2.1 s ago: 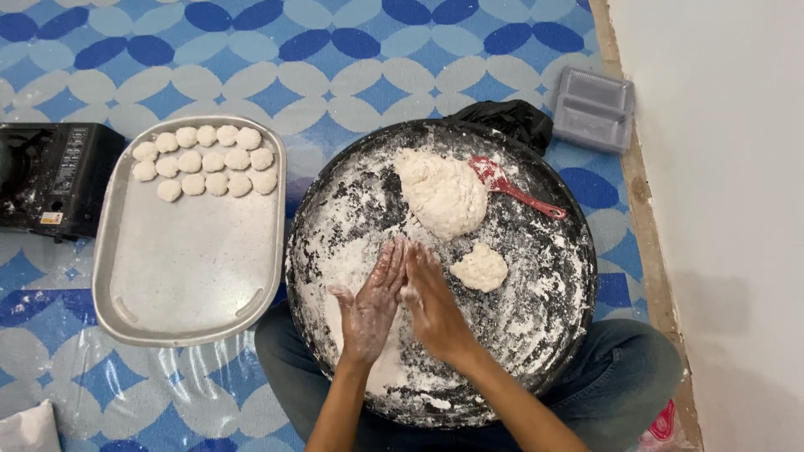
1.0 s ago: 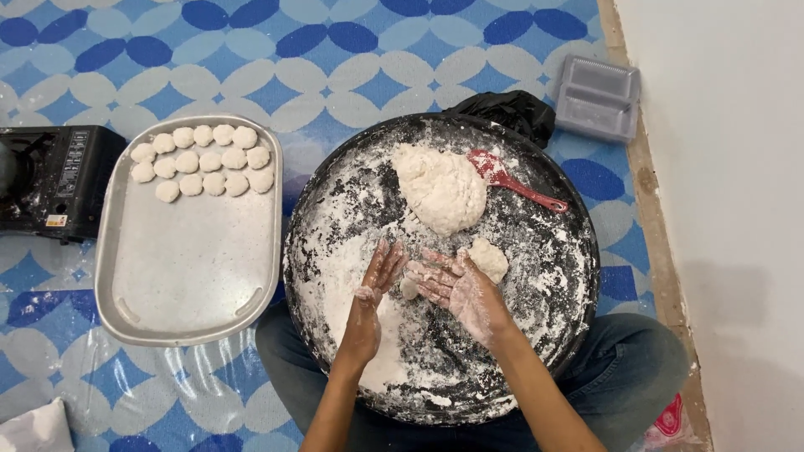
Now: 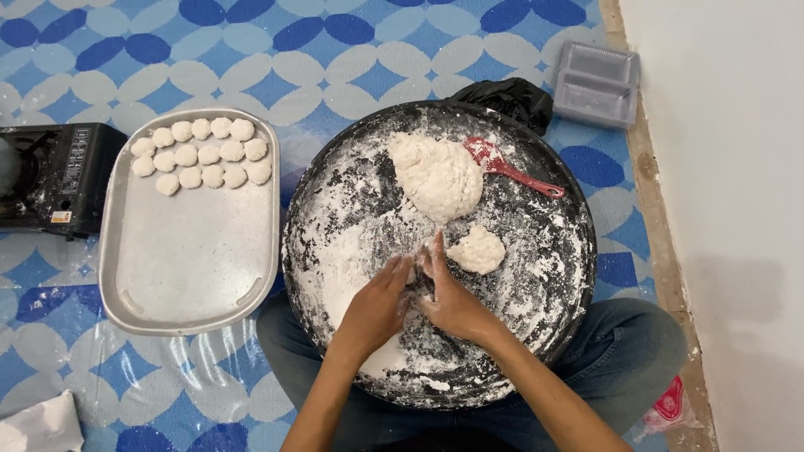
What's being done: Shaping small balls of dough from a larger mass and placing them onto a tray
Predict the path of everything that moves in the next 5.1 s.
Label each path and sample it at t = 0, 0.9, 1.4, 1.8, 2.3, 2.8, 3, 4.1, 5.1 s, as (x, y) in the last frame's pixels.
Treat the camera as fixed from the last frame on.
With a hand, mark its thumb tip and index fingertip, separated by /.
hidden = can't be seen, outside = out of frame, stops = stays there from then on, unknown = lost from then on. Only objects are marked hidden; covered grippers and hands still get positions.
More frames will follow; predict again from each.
small dough ball: hidden (410, 256) (402, 255) (403, 260) (405, 264) (397, 265) (398, 266) (404, 259) hidden
left hand: (406, 303)/(411, 261) (385, 246)/(409, 245) (411, 257)/(409, 245) (410, 260)/(410, 242) (403, 261)/(405, 247) (406, 264)/(407, 244) (395, 264)/(404, 244) (406, 264)/(405, 247) (423, 285)/(420, 273)
right hand: (422, 309)/(439, 230) (407, 284)/(409, 236) (404, 305)/(434, 234) (418, 295)/(452, 225) (404, 292)/(416, 234) (435, 276)/(437, 228) (446, 271)/(452, 242) (449, 259)/(459, 223) (455, 273)/(465, 247)

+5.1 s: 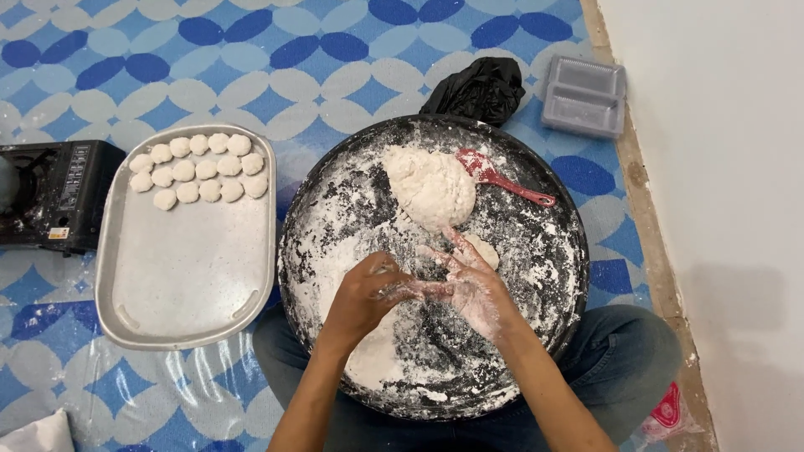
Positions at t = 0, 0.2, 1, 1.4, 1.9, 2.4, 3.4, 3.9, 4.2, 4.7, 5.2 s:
small dough ball: hidden hidden hidden (402, 293) (403, 293) (399, 294) (415, 274) (408, 279) (409, 286) (407, 284) (402, 288)
left hand: (418, 295)/(415, 283) (415, 286)/(407, 280) (394, 267)/(395, 263) (407, 271)/(408, 259) (414, 271)/(414, 260) (403, 275)/(407, 260) (399, 284)/(404, 258) (413, 288)/(408, 271) (412, 295)/(404, 263) (414, 297)/(405, 271) (412, 292)/(407, 274)
right hand: (450, 283)/(460, 257) (445, 277)/(454, 247) (426, 287)/(442, 252) (419, 282)/(426, 240) (431, 297)/(444, 228) (407, 314)/(417, 238) (418, 284)/(423, 246) (435, 284)/(423, 264) (431, 300)/(416, 287) (427, 292)/(418, 282) (426, 318)/(413, 282)

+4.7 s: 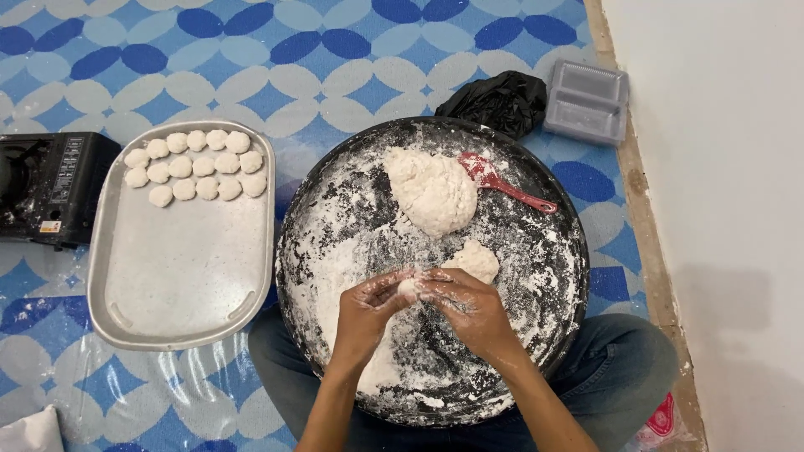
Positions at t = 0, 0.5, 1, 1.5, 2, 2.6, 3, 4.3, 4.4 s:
small dough ball: (408, 289) (403, 292) (406, 290) (393, 305) (395, 309) (395, 315) (403, 315) hidden hidden
left hand: (415, 302)/(406, 275) (413, 296)/(408, 278) (406, 295)/(401, 280) (392, 299)/(398, 274) (396, 305)/(402, 285) (398, 311)/(402, 292) (408, 314)/(413, 293) (345, 260)/(339, 231) (330, 256)/(326, 230)
right hand: (429, 298)/(420, 287) (426, 323)/(414, 286) (426, 291)/(429, 274) (478, 273)/(479, 238) (485, 291)/(475, 259) (499, 284)/(474, 258) (483, 310)/(488, 262) (410, 273)/(407, 251) (402, 278)/(399, 266)

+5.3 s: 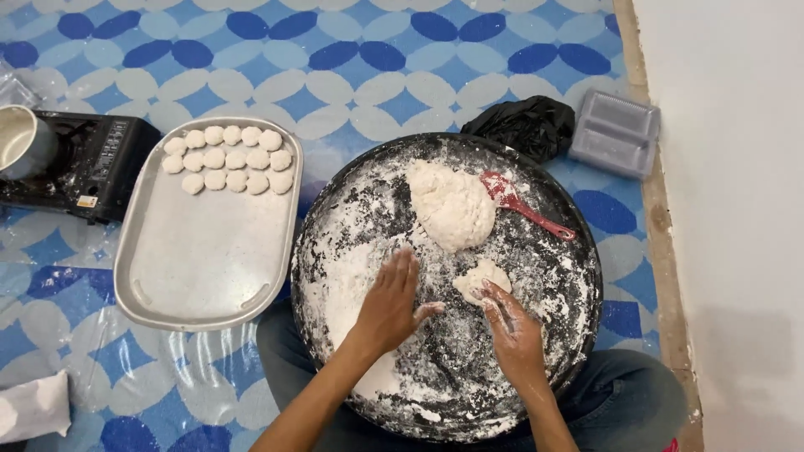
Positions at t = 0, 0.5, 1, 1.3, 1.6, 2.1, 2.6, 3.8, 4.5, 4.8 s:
small dough ball: hidden hidden hidden (407, 286) (405, 269) hidden hidden hidden (397, 267) (400, 270)
left hand: (438, 306)/(415, 257) (450, 277)/(413, 233) (424, 280)/(396, 241) (445, 329)/(440, 278) (427, 293)/(396, 244) (443, 326)/(425, 271) (457, 333)/(429, 274) (456, 315)/(431, 262) (382, 286)/(397, 235) (408, 269)/(413, 264)
right hand: (487, 307)/(489, 282) (488, 309)/(494, 284) (496, 311)/(490, 292) (490, 310)/(486, 293) (497, 312)/(497, 293) (500, 311)/(493, 295) (490, 309)/(491, 289) (506, 320)/(503, 297) (511, 352)/(508, 321) (516, 359)/(512, 328)

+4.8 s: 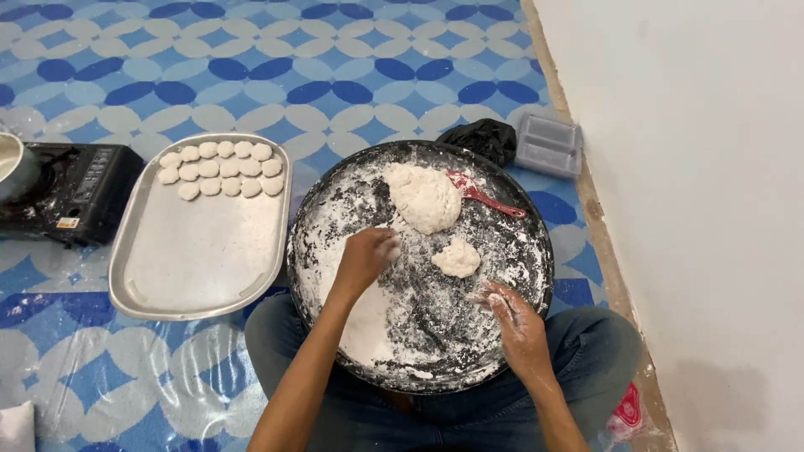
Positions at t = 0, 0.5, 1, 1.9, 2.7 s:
small dough ball: (391, 249) (402, 258) (430, 244) (452, 254) hidden
left hand: (398, 247)/(401, 243) (393, 256)/(390, 247) (430, 244)/(431, 235) (449, 258)/(447, 252) (437, 255)/(424, 239)
right hand: (496, 300)/(489, 282) (453, 285)/(447, 272) (440, 303)/(432, 290) (463, 283)/(473, 258) (478, 246)/(479, 247)

